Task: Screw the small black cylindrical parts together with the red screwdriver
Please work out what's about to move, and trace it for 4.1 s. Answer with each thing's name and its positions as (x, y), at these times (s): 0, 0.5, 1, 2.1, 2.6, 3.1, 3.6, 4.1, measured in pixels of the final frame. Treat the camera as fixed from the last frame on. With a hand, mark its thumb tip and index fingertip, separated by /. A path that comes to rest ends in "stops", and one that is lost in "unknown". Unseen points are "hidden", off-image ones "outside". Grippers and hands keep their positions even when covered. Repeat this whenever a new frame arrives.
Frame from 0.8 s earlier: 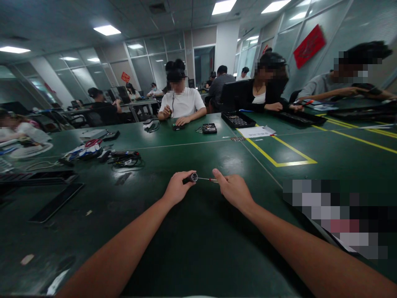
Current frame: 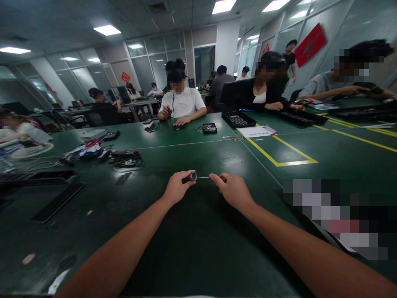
red screwdriver: (209, 177) (210, 177) (211, 180) (211, 180) (211, 178) (212, 177) (212, 177) (219, 175)
right hand: (210, 174)/(219, 188) (212, 178)/(209, 175) (215, 174)/(210, 171) (215, 173)/(210, 172) (213, 176)/(212, 173) (214, 176)/(213, 172) (217, 174)/(215, 172) (227, 163)/(224, 170)

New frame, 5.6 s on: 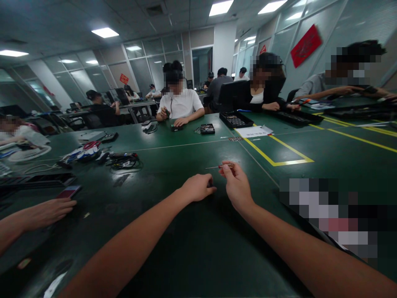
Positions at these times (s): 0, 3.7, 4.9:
red screwdriver: (218, 167) (212, 172) (210, 175)
black cylindrical body with silver rim: (209, 184) hidden (188, 181)
right hand: (224, 164)/(222, 163) (217, 166)/(215, 167) (216, 169)/(214, 168)

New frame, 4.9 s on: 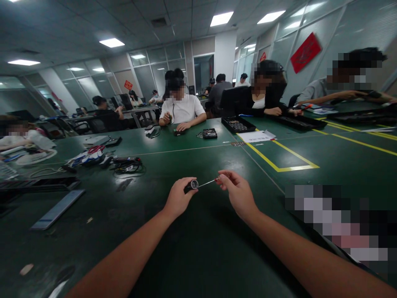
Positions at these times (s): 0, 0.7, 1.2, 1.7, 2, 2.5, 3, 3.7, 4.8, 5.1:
right hand: (220, 175)/(217, 174) (215, 178)/(215, 179) (215, 178)/(215, 180) (217, 176)/(216, 181) (216, 175)/(217, 185) (216, 175)/(220, 189) (214, 176)/(224, 196) (213, 180)/(211, 186) (216, 179)/(214, 180) (218, 179)/(216, 176)

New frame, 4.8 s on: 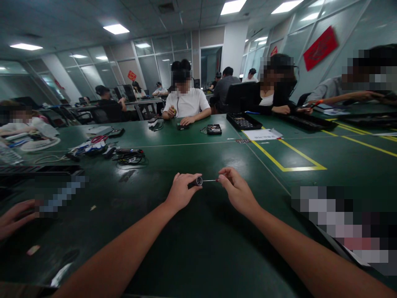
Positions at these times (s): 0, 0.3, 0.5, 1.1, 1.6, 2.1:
red screwdriver: (216, 180) (218, 180) (216, 178) (220, 177) (221, 177) (223, 174)
right hand: (220, 175)/(218, 175) (223, 174)/(220, 172) (222, 172)/(221, 174) (228, 168)/(225, 173) (227, 171)/(224, 175) (231, 168)/(228, 171)

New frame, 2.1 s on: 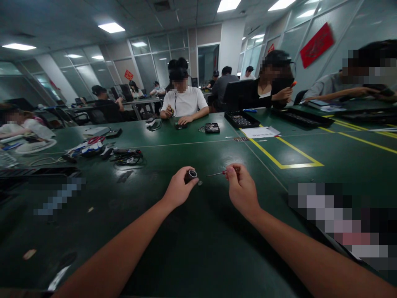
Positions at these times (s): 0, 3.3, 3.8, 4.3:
red screwdriver: (221, 173) (215, 178) stops
black cylindrical body with silver rim: (190, 175) hidden hidden (28, 229)
right hand: (229, 167)/(226, 169) (221, 170)/(218, 174) stops

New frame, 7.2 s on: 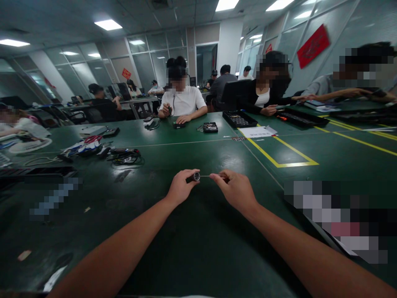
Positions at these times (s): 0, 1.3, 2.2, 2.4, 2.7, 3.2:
red screwdriver: (210, 175) (214, 179) (220, 174) (222, 169) stops
black cylindrical body with silver rim: (194, 177) (195, 179) (196, 179) (196, 178) (205, 185) hidden
left hand: (197, 181)/(200, 171) (199, 183)/(202, 172) (199, 183)/(201, 173) (200, 183)/(202, 174) (208, 189)/(213, 177) (219, 185)/(219, 184)
right hand: (211, 174)/(216, 182) (218, 172)/(214, 169) (228, 163)/(226, 171) (228, 163)/(230, 164) (229, 163)/(231, 163) (228, 163)/(228, 165)

